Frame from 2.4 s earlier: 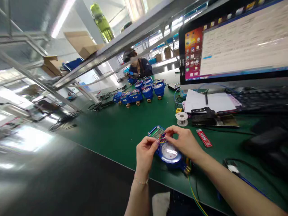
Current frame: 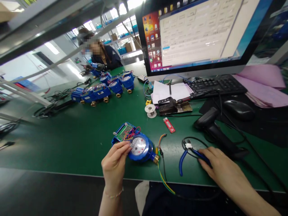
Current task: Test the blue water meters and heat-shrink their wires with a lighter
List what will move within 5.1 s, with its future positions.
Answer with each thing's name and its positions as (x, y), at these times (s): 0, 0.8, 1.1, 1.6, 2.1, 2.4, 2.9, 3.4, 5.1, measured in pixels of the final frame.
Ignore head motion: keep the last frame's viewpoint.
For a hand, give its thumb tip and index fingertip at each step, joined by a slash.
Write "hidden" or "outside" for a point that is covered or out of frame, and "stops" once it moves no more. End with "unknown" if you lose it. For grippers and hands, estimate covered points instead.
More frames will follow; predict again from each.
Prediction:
red lighter: (169, 125) (169, 125) (167, 123) (154, 139) (151, 135) (149, 135) stops
left hand: (130, 149)/(132, 146) (132, 148)/(133, 147) (130, 146)/(131, 146) (132, 142)/(135, 143) (132, 141)/(134, 144) (133, 140)/(134, 143) (133, 140)/(134, 143) (133, 141)/(134, 142) (132, 143)/(136, 145)
right hand: (203, 157)/(199, 152) (177, 135)/(175, 134) (168, 126)/(170, 124) (148, 125)/(151, 144) (143, 127)/(153, 140) (143, 130)/(151, 140) (143, 130)/(150, 139) (142, 131)/(150, 139) (140, 127)/(149, 138)

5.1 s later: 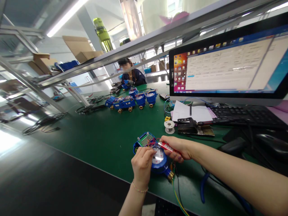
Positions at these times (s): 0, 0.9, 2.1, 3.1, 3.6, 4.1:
red lighter: (168, 148) (166, 146) (165, 147) (166, 148) (166, 149) (169, 129)
right hand: (160, 139)/(168, 150) (160, 142)/(169, 150) (158, 140)/(167, 150) (156, 140)/(167, 151) (157, 143)/(166, 151) (156, 133)/(168, 140)

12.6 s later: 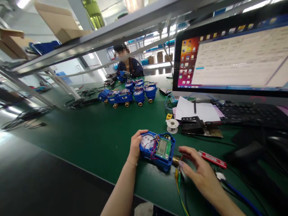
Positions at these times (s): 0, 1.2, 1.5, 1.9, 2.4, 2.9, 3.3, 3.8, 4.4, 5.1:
blue water meter: (158, 149) (162, 153) (160, 153) (161, 153) (159, 153) (159, 153) (159, 153) (159, 153) (159, 153) (160, 158)
multicolored test leads with clips: (179, 175) (179, 175) (179, 175) (179, 175) (180, 176) (184, 180) (184, 177) (183, 177) (184, 177) (184, 180)
left hand: (143, 136)/(148, 133) (153, 149)/(152, 155) (153, 150)/(152, 156) (153, 155)/(153, 161) (145, 157)/(146, 158) (161, 177)/(162, 176) (155, 165)/(158, 164) (155, 166)/(157, 166) (155, 165)/(157, 167) (159, 176)/(161, 175)
right hand: (182, 160)/(179, 150) (189, 173)/(185, 159) (188, 178)/(182, 165) (191, 180)/(185, 169) (178, 192)/(175, 179) (192, 190)/(187, 190) (190, 190)/(184, 191) (189, 190)/(183, 191) (190, 187)/(184, 191) (188, 188)/(185, 193)

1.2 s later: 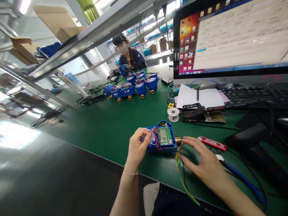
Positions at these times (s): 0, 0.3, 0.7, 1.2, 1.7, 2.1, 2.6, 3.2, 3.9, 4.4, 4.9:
blue water meter: (161, 138) (160, 138) (160, 138) (159, 138) (159, 138) (159, 138) (159, 138) (159, 138) (160, 142) (161, 146) (161, 145)
multicolored test leads with clips: (179, 159) (179, 159) (179, 159) (179, 158) (183, 161) (183, 158) (182, 159) (182, 158) (182, 160) (182, 164) (182, 163)
left hand: (151, 134)/(151, 139) (151, 135)/(151, 140) (151, 139)/(152, 144) (143, 140)/(144, 141) (159, 157)/(158, 154) (154, 148)/(156, 146) (154, 148)/(156, 148) (154, 148)/(156, 149) (158, 157)/(159, 155) (161, 161)/(160, 161) (160, 160)/(160, 159)
right hand: (185, 153)/(181, 141) (183, 156)/(178, 146) (186, 158)/(181, 150) (178, 171)/(175, 160) (190, 169)/(185, 169) (188, 169)/(183, 170) (187, 169)/(182, 170) (186, 166)/(182, 170) (185, 166)/(183, 171) stops

